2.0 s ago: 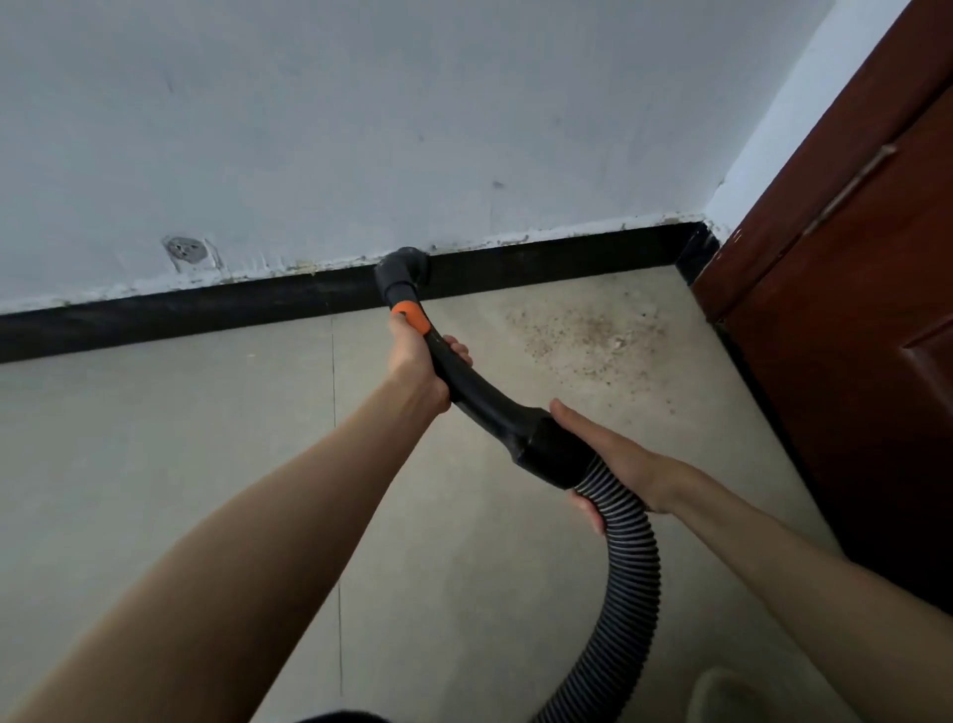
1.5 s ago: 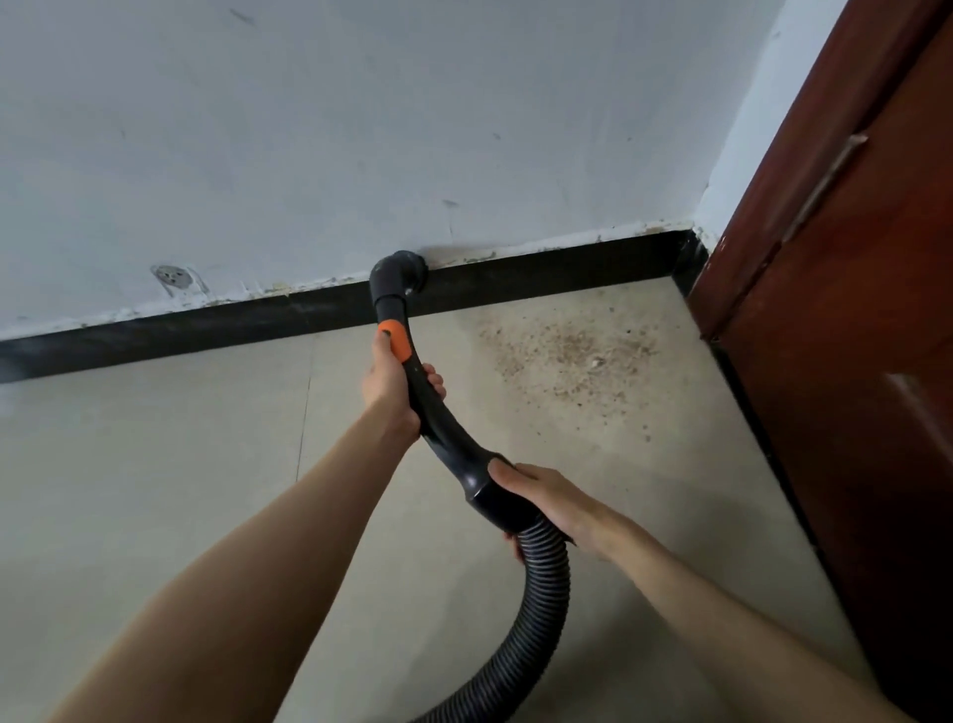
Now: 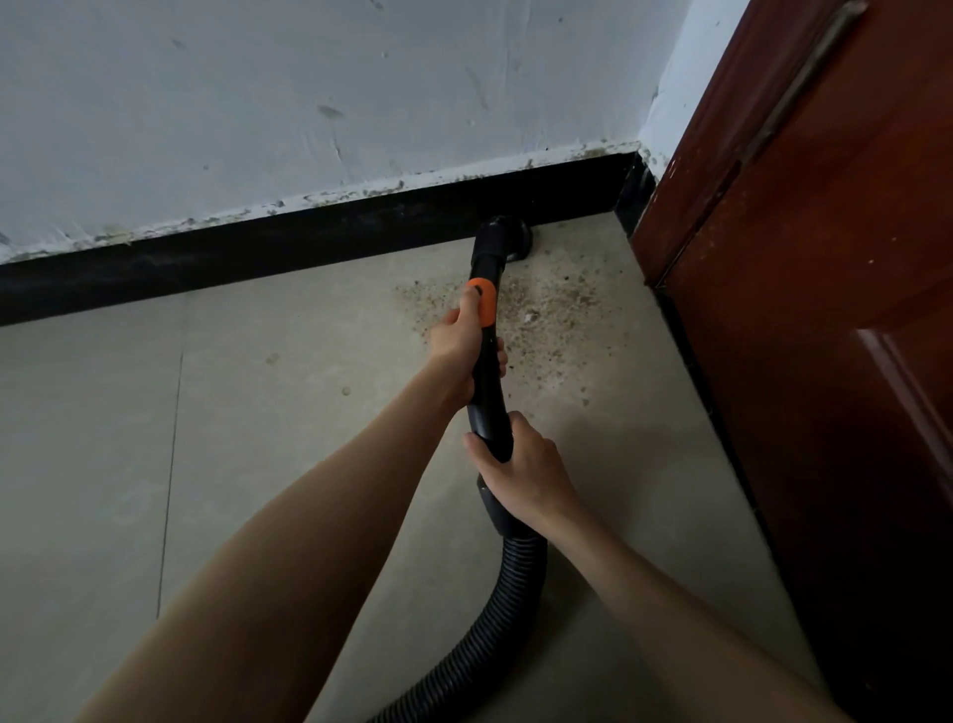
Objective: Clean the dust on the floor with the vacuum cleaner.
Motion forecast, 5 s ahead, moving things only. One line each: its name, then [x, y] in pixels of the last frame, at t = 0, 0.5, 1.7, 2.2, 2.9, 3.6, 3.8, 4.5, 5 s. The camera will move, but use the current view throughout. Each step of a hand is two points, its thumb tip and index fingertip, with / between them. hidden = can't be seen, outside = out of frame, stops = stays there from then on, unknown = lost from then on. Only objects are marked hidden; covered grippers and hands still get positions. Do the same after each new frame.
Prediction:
black vacuum hose with orange-collared handle and round brush: [488, 395] [523, 376] [473, 403] [364, 437] [406, 442] [465, 412] [483, 403] [565, 386] [557, 336]
left hand: [478, 291]/[494, 321] [528, 269]/[538, 306] [454, 290]/[468, 321] [320, 333]/[355, 358] [369, 343]/[409, 371] [445, 315]/[473, 350] [470, 307]/[493, 345] [571, 290]/[580, 326] [568, 248]/[578, 294]
right hand: [465, 430]/[484, 439] [496, 401]/[515, 417] [448, 433]/[468, 452] [339, 460]/[371, 480] [379, 459]/[412, 491] [444, 428]/[461, 468] [465, 422]/[480, 462] [548, 397]/[547, 435] [539, 344]/[537, 382]

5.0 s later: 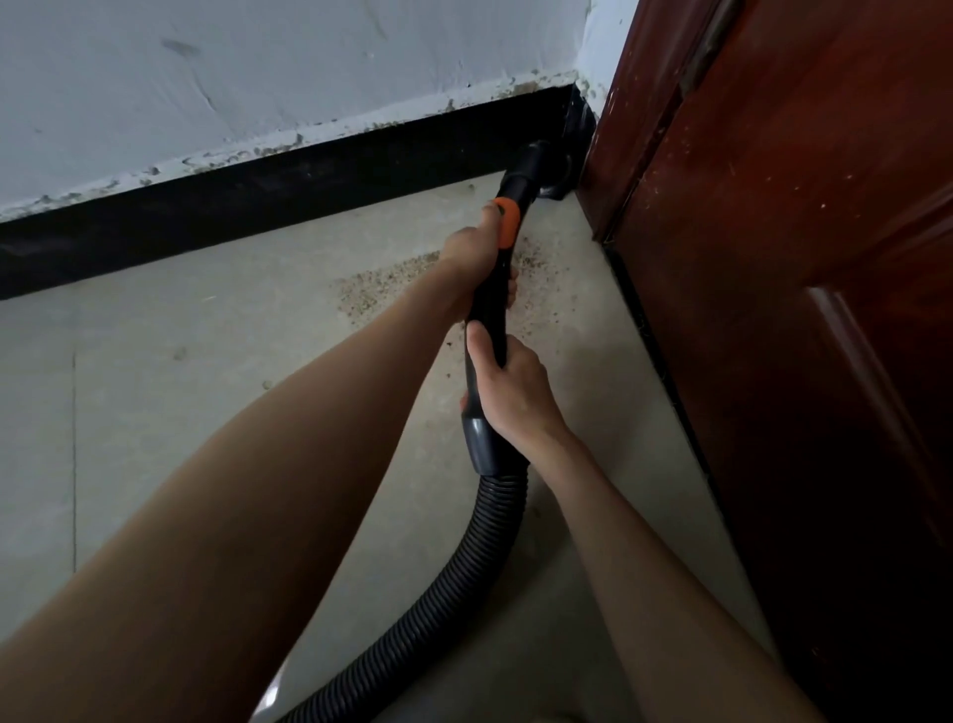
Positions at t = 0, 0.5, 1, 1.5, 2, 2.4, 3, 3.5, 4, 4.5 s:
black vacuum hose with orange-collared handle and round brush: [490, 309] [496, 363] [385, 396] [246, 479] [296, 482] [323, 470] [382, 445] [427, 425] [467, 411] [510, 387]
left hand: [496, 205]/[513, 258] [509, 255]/[527, 313] [349, 279]/[394, 315] [177, 374]/[241, 399] [246, 383]/[305, 412] [283, 365]/[331, 397] [350, 341]/[382, 374] [408, 318]/[435, 352] [464, 304]/[479, 340] [513, 280]/[520, 312]
right hand: [468, 320]/[470, 362] [473, 379]/[478, 417] [361, 423]/[390, 461] [214, 520]/[267, 539] [265, 523]/[310, 551] [290, 505]/[332, 542] [355, 474]/[374, 518] [407, 447]/[422, 497] [448, 429]/[452, 472] [490, 403]/[489, 441]

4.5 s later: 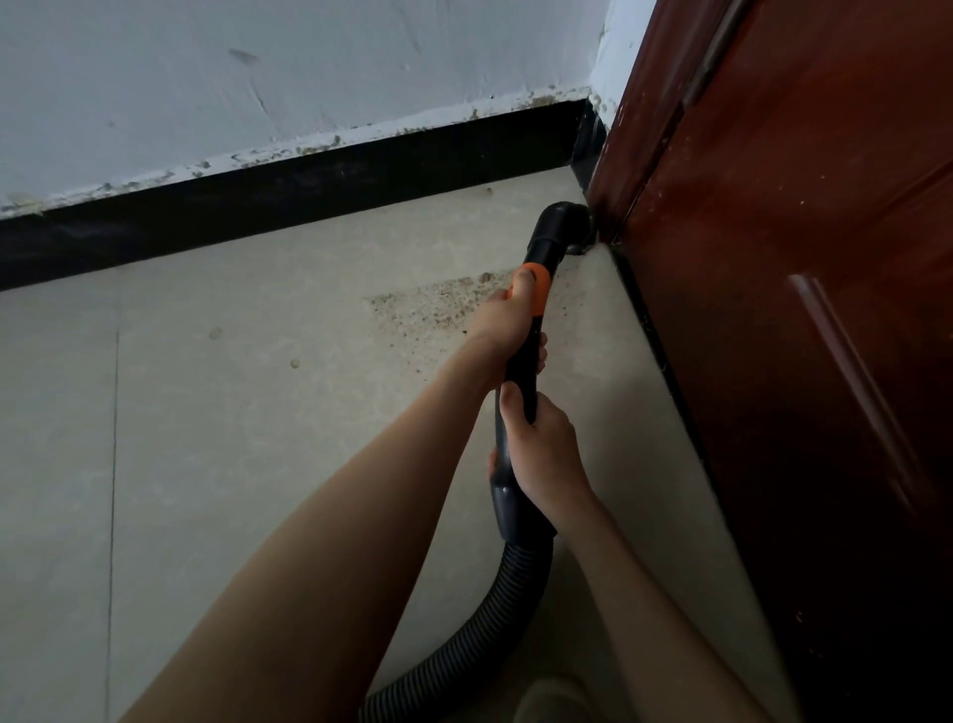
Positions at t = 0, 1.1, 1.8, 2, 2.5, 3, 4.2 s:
black vacuum hose with orange-collared handle and round brush: [523, 368] [409, 329] [296, 446] [306, 478] [346, 479] [399, 466] [528, 408]
left hand: [529, 270]/[533, 303] [395, 242]/[411, 281] [254, 352]/[292, 385] [266, 386]/[301, 422] [310, 385]/[340, 421] [371, 367]/[400, 398] [532, 310]/[536, 341]
right hand: [504, 381]/[502, 416] [392, 345]/[407, 393] [259, 477]/[315, 528] [269, 513]/[325, 560] [314, 512]/[357, 556] [372, 496]/[399, 541] [506, 423]/[507, 470]

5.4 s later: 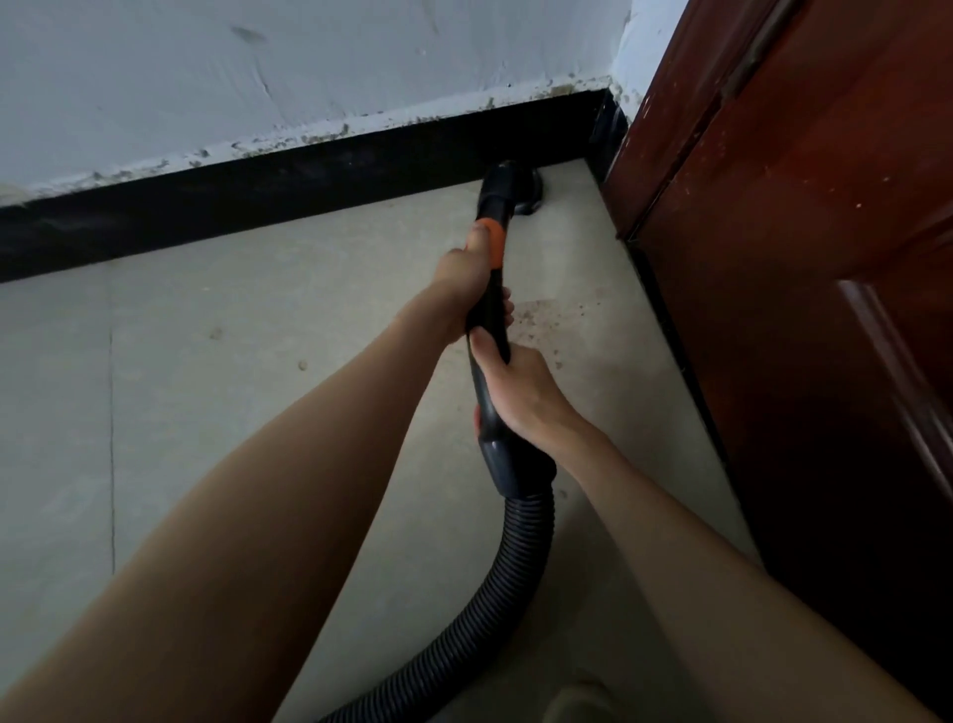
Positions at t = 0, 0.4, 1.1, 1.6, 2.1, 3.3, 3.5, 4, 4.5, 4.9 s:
black vacuum hose with orange-collared handle and round brush: [488, 316] [380, 434] [375, 555] [425, 529] [475, 505] [547, 419] [519, 447] [481, 505] [426, 475] [409, 524]
left hand: [484, 226]/[498, 272] [345, 339]/[376, 373] [332, 443]/[373, 476] [395, 419]/[425, 448] [464, 392]/[484, 430] [566, 314]/[561, 358] [568, 330]/[556, 374] [570, 425]/[532, 444] [507, 416]/[471, 422] [495, 476]/[463, 460]
right hand: [469, 330]/[477, 381] [364, 457]/[389, 504] [343, 596]/[371, 589] [398, 563]/[420, 598] [447, 530]/[460, 564] [523, 428]/[514, 451] [532, 450]/[513, 489] [602, 367]/[590, 391] [549, 349]/[519, 370] [539, 394]/[506, 412]

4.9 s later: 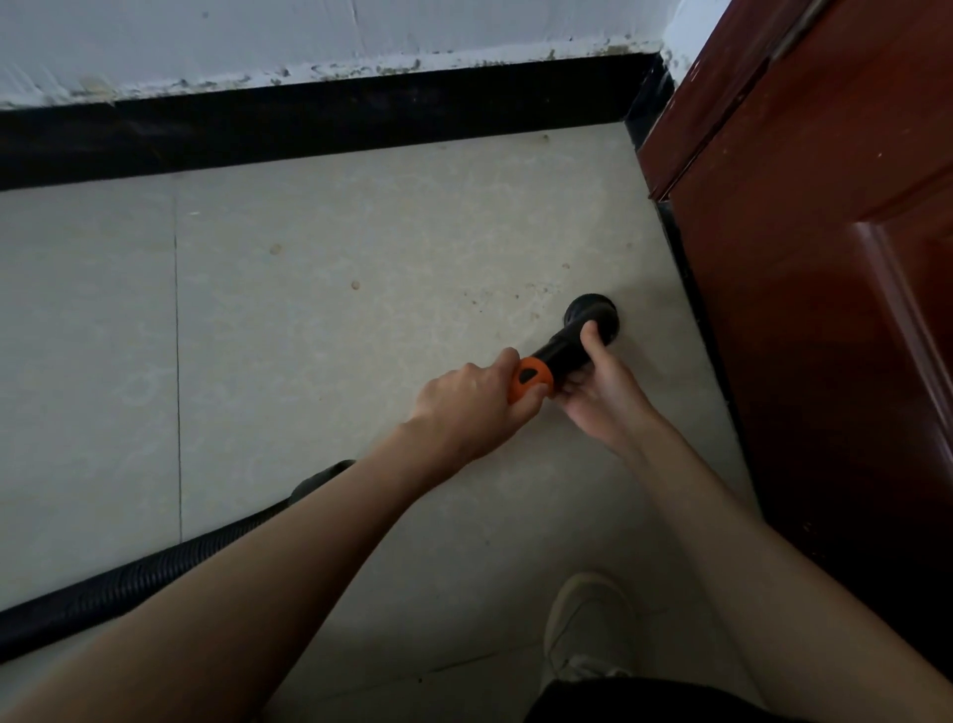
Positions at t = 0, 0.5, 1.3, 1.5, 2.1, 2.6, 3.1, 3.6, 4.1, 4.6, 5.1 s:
black vacuum hose with orange-collared handle and round brush: [454, 425] [434, 378] [412, 402] [392, 404] [350, 401] [282, 423] [294, 439] [388, 443] [395, 483] [268, 524] [136, 543]
left hand: [541, 381]/[508, 371] [524, 332]/[488, 328] [501, 355]/[465, 356] [484, 366]/[448, 361] [437, 363]/[410, 346] [377, 388]/[356, 370] [388, 418]/[371, 397] [487, 419]/[456, 408] [497, 471]/[468, 455] [382, 510]/[366, 489] [262, 527]/[259, 501]
right hand: [578, 322]/[544, 340] [560, 272]/[525, 295] [540, 294]/[503, 315] [525, 308]/[506, 333] [487, 307]/[466, 329] [434, 329]/[421, 350] [450, 361]/[446, 378] [540, 373]/[531, 390] [555, 432]/[547, 449] [451, 464]/[445, 482] [345, 477]/[341, 494]

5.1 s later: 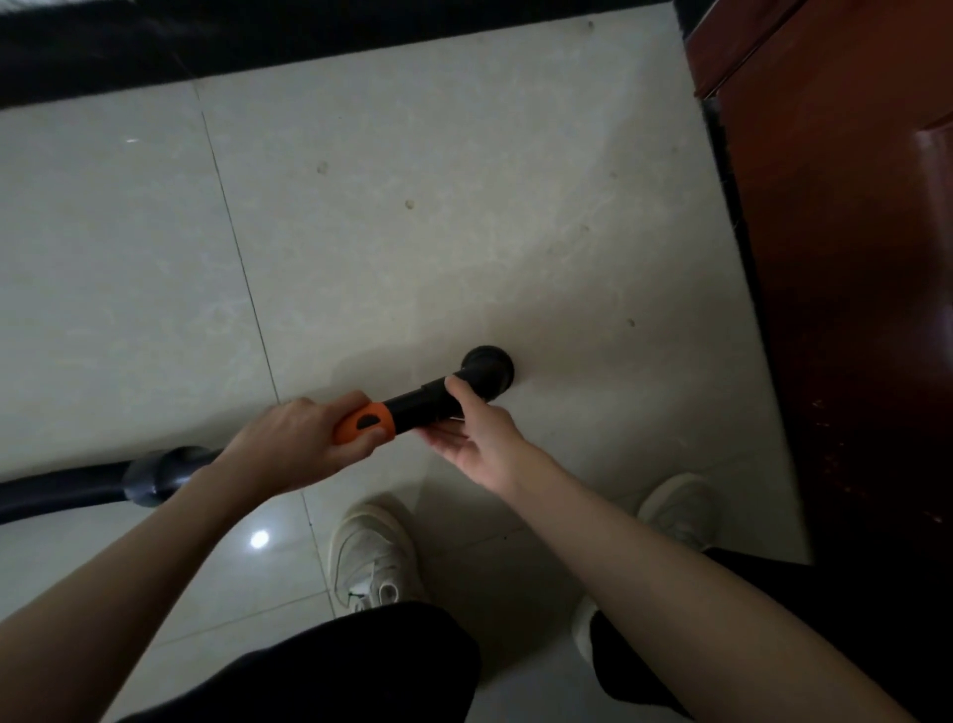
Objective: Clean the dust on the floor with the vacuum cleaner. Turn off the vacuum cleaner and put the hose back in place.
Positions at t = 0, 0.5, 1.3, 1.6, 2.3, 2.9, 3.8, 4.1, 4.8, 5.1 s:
black vacuum hose with orange-collared handle and round brush: [280, 452] [436, 384] hidden hidden hidden hidden hidden hidden hidden hidden
left hand: [381, 432]/[365, 412] [532, 353]/[502, 343] unknown
right hand: [438, 387]/[435, 402] [575, 312]/[563, 326] unknown

